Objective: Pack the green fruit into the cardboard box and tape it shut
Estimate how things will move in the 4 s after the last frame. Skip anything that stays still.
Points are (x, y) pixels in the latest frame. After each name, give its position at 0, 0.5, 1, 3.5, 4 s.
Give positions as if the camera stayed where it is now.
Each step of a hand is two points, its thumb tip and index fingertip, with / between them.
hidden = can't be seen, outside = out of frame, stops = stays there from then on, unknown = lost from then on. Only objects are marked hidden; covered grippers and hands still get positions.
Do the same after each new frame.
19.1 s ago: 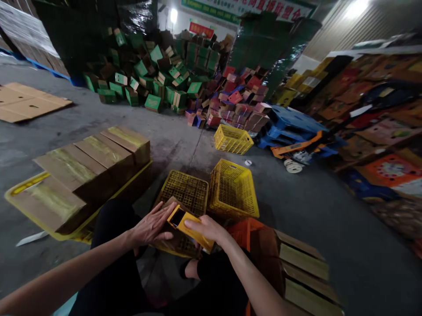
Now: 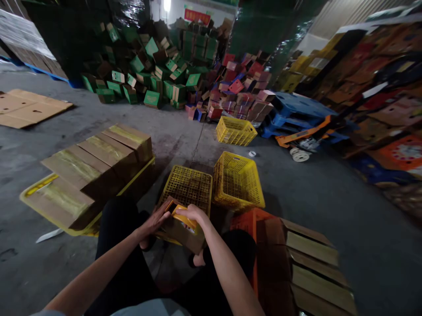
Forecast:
left hand: (170, 212)/(172, 201) (171, 216)/(171, 201) (172, 226)/(171, 203) (178, 243)/(183, 214) (181, 246)/(188, 220)

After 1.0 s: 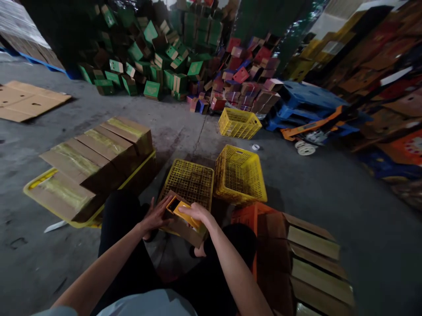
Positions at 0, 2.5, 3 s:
left hand: (173, 220)/(173, 197) (180, 236)/(185, 208) (183, 239)/(190, 214)

